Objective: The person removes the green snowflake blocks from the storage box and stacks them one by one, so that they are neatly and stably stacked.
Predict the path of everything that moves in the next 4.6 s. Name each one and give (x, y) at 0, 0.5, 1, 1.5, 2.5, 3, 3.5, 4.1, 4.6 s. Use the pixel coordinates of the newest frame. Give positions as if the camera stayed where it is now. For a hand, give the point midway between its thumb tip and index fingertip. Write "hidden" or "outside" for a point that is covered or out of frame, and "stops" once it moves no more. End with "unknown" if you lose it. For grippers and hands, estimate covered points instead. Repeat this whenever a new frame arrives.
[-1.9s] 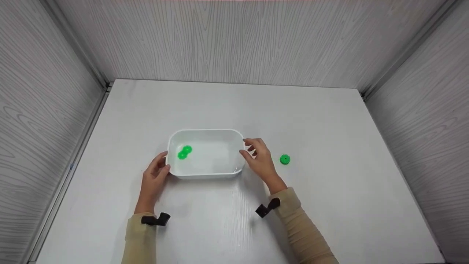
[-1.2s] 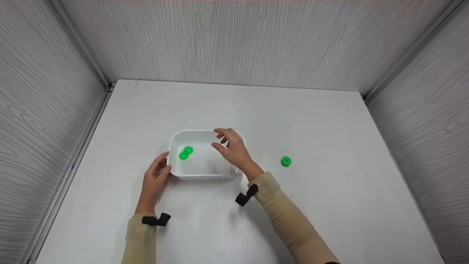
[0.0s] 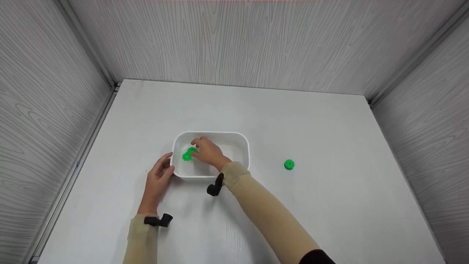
green snowflake block: (192, 150) (192, 149) (192, 151) (192, 152) (193, 153) (197, 152) (207, 151) (219, 152) (234, 153)
right hand: (188, 146) (188, 147) (187, 149) (188, 150) (189, 150) (194, 150) (203, 148) (214, 149) (230, 150)

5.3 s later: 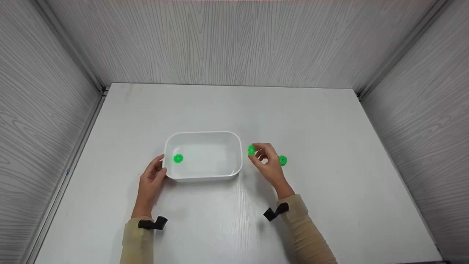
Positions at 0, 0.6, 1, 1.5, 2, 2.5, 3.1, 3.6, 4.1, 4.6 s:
green snowflake block: (252, 150) (276, 158) (285, 158) stops
right hand: (248, 148) (272, 155) (281, 156) (281, 155) (279, 156) (279, 156) (281, 156) (282, 155) (267, 152) (248, 153)

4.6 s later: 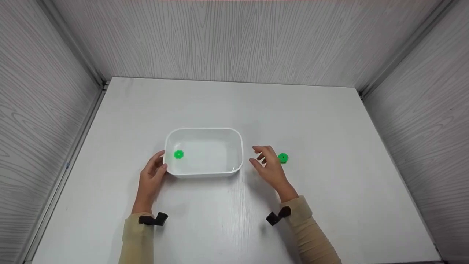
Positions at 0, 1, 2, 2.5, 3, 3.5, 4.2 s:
right hand: (248, 150) (211, 147) (179, 149) (174, 150) stops

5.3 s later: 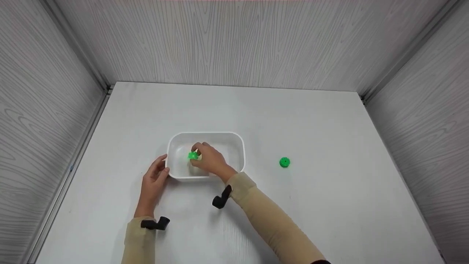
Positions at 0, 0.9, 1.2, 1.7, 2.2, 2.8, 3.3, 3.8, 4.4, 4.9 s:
green snowflake block: (193, 155) (209, 151) (218, 150) (240, 146) (270, 148) (291, 157) (287, 160) stops
right hand: (189, 153) (205, 149) (214, 147) (236, 143) (265, 144) (285, 152) (282, 156) stops

